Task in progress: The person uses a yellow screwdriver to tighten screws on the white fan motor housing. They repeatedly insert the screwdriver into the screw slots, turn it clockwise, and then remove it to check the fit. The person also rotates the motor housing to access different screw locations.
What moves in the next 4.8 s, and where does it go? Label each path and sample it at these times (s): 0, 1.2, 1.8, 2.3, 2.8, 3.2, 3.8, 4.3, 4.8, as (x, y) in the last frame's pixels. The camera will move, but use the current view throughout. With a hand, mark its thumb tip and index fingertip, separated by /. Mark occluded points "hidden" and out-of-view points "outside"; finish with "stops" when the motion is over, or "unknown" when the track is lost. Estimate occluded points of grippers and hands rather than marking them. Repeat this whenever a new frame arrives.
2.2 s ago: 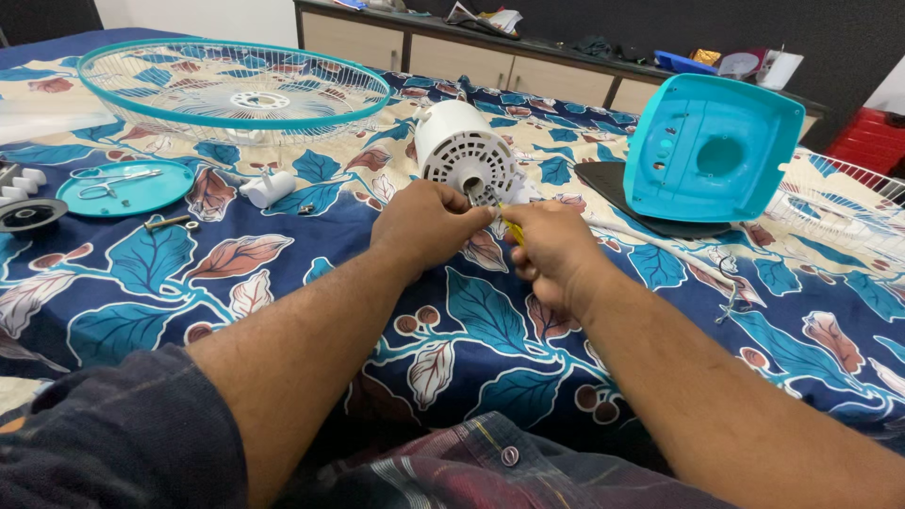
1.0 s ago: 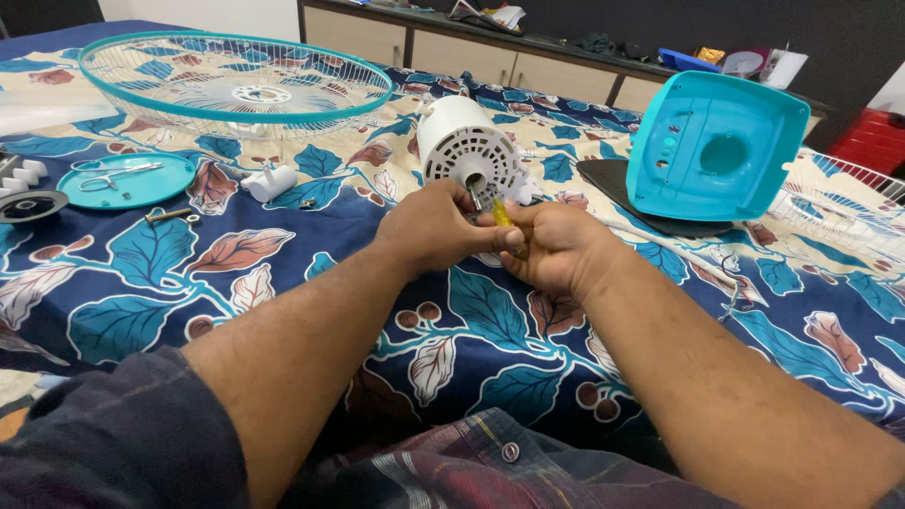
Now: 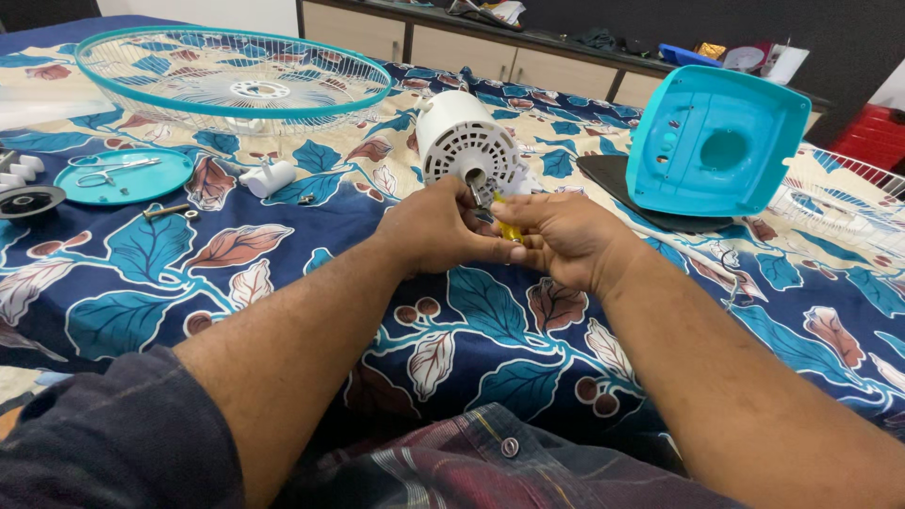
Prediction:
yellow screwdriver: (505, 222) (500, 217) (501, 221) (498, 224) (497, 228) (497, 222) (500, 225) (583, 206) (616, 224)
left hand: (515, 263)/(461, 208) (508, 270)/(463, 210) (508, 271)/(462, 204) (506, 275)/(459, 206) (514, 270)/(460, 205) (510, 275)/(461, 200) (513, 273)/(460, 205) (505, 259)/(467, 226) (301, 170)/(302, 163)
right hand: (508, 205)/(499, 213) (489, 216)/(483, 217) (499, 219)/(487, 217) (501, 213)/(485, 221) (510, 214)/(495, 219) (505, 217)/(488, 215) (509, 214)/(491, 218) (591, 205)/(577, 205) (604, 234)/(616, 226)

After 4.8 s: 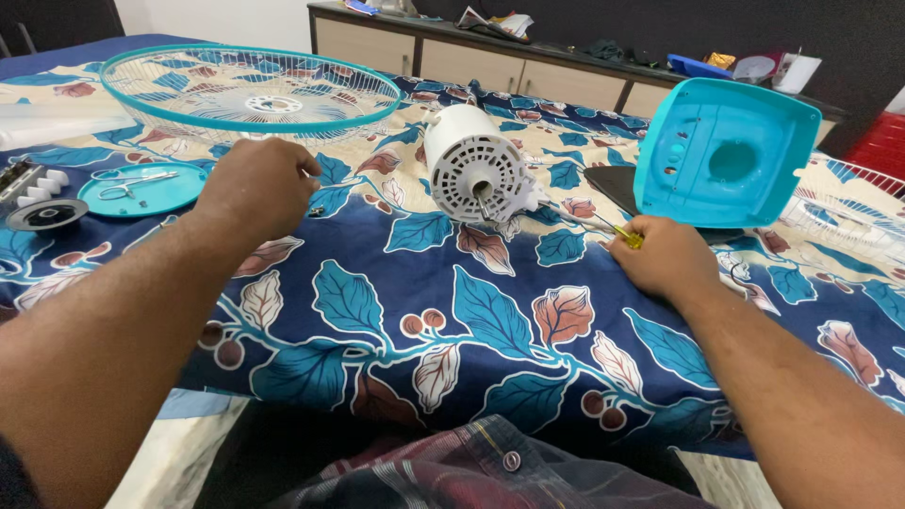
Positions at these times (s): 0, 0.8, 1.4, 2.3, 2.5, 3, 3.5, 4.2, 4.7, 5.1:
yellow screwdriver: (624, 235) (625, 234) (624, 234) (629, 235) (633, 234) (618, 240) (506, 260) (506, 273) (506, 283) (279, 133)
left hand: (314, 183)/(315, 177) (297, 209)/(323, 210) (305, 214)/(306, 213) (375, 193)/(365, 186) (446, 212)/(443, 208) (467, 220)/(465, 238) (491, 240)/(487, 235) (485, 243)/(477, 259) (478, 278)/(469, 270) (257, 151)/(249, 143)
right hand: (612, 244)/(625, 236) (611, 244)/(625, 240) (612, 243)/(624, 241) (612, 245)/(627, 241) (613, 241)/(629, 237) (613, 255)/(614, 244) (502, 284)/(506, 256) (487, 254)/(491, 260) (534, 211)/(534, 220) (546, 212)/(547, 210)

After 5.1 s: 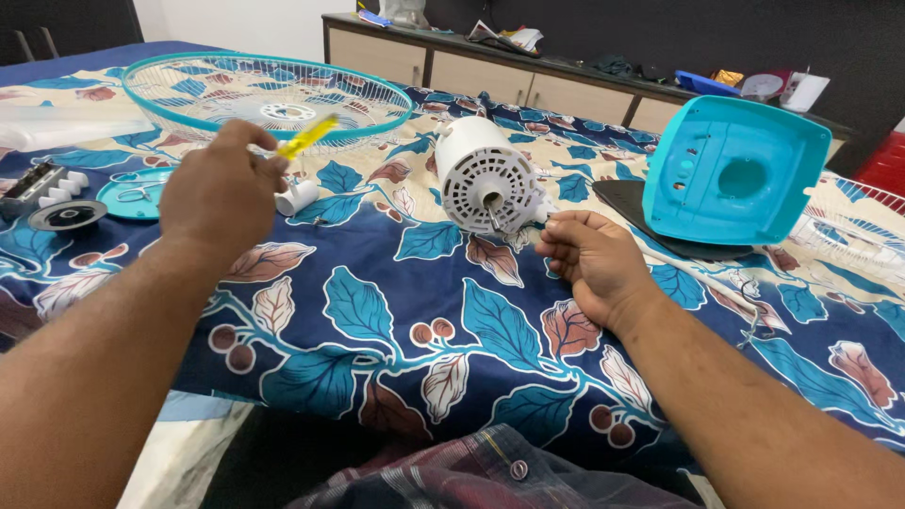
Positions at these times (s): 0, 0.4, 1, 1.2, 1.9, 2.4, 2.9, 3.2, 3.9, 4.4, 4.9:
yellow screwdriver: (300, 141) (268, 186) (265, 195) (262, 197) (268, 206) stops
left hand: (278, 158)/(270, 150) (277, 204)/(247, 192) (305, 214)/(271, 210) (301, 208)/(266, 202) (435, 182)/(411, 187) (493, 199)/(507, 212) (488, 177)/(518, 189) (495, 176)/(526, 187) (492, 174)/(521, 179) (490, 175)/(515, 180) (493, 181)/(512, 185)
right hand: (556, 224)/(557, 222) (556, 226)/(555, 223) (553, 226)/(552, 222) (551, 225)/(547, 220) (554, 218)/(549, 219) (578, 232)/(565, 215) (508, 220)/(546, 138) (486, 222)/(539, 136) (481, 222)/(537, 174) (480, 222)/(547, 196) (482, 226)/(545, 182)

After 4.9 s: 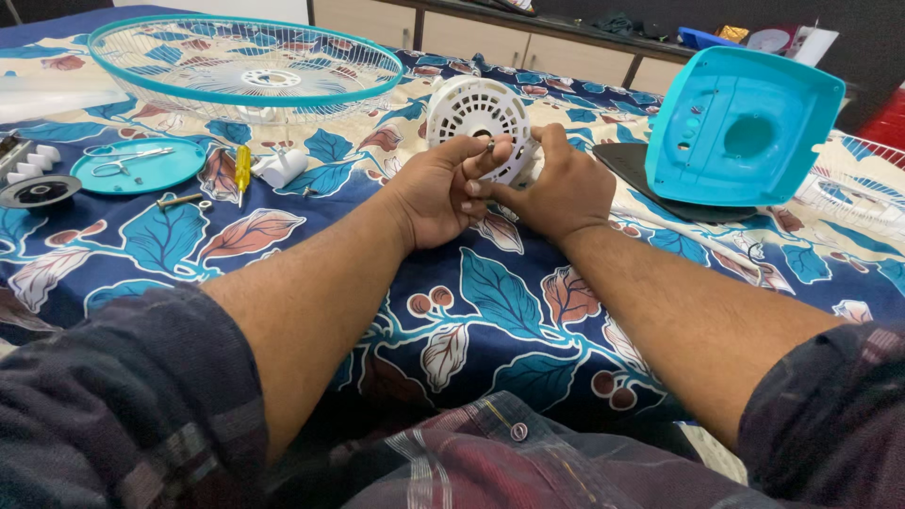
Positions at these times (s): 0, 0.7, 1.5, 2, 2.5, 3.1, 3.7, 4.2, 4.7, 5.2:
right hand: (473, 191)/(539, 143) (493, 187)/(538, 134) (489, 184)/(537, 131) (542, 175)/(530, 155) (532, 158)/(520, 152) (492, 119)/(495, 117) (489, 116)/(495, 113) (478, 114)/(483, 111) (483, 112)/(488, 121) (482, 107)/(497, 116)

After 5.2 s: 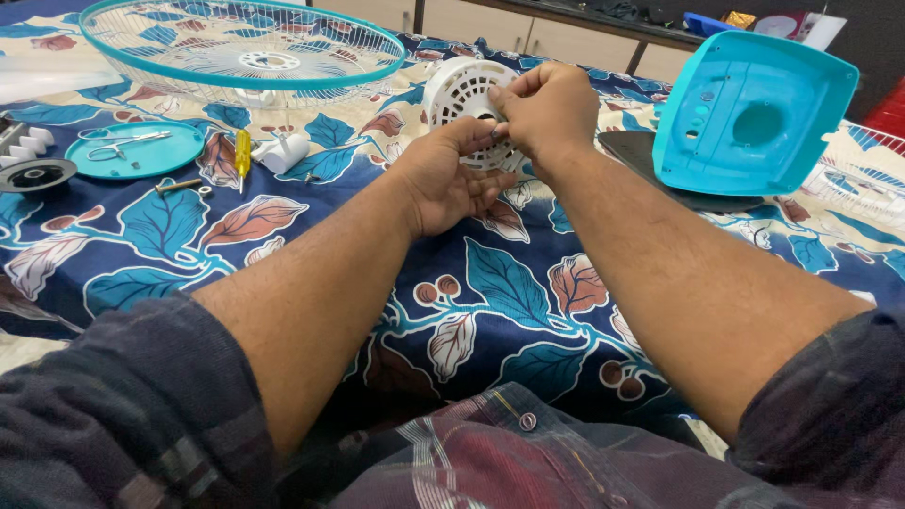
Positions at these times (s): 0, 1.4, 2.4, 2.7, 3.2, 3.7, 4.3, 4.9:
right hand: (492, 90)/(508, 100) (502, 111)/(508, 93) (508, 116)/(520, 108) (516, 116)/(523, 116) (493, 90)/(492, 86) (494, 95)/(499, 89) (486, 100)/(491, 93) (487, 99)/(491, 96)

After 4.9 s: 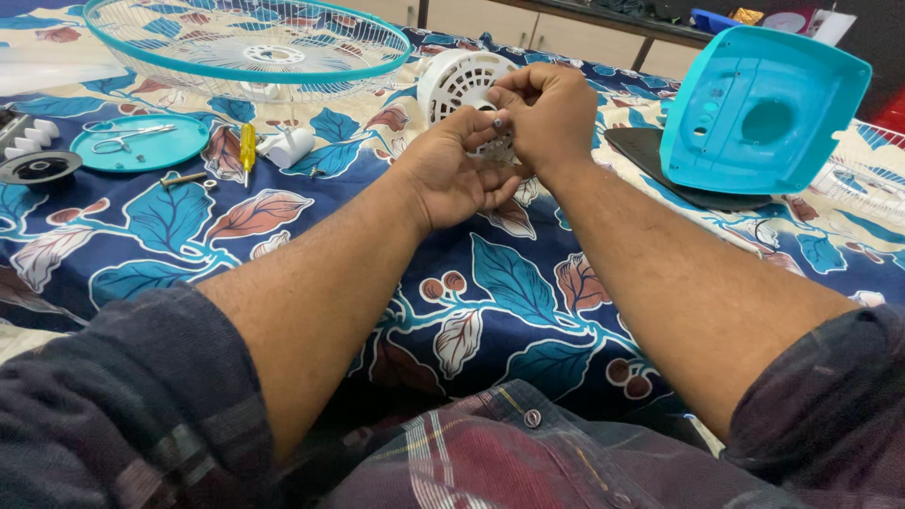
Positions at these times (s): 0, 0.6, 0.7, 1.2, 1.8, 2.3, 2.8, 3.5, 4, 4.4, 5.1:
left hand: (491, 115)/(513, 121) (491, 113)/(512, 119) (491, 112)/(512, 118) (493, 113)/(513, 118) (491, 119)/(508, 126) (494, 118)/(513, 123) (495, 119)/(511, 126) (493, 116)/(511, 124) (493, 135)/(510, 144) (484, 146)/(493, 164) (377, 160)/(365, 165)
right hand: (494, 93)/(498, 91) (490, 90)/(497, 87) (490, 89)/(498, 87) (488, 87)/(505, 84) (489, 95)/(525, 79) (488, 98)/(520, 79) (485, 100)/(508, 56) (492, 94)/(506, 61) (499, 116)/(508, 79) (579, 133)/(585, 127) (559, 179)/(564, 179)

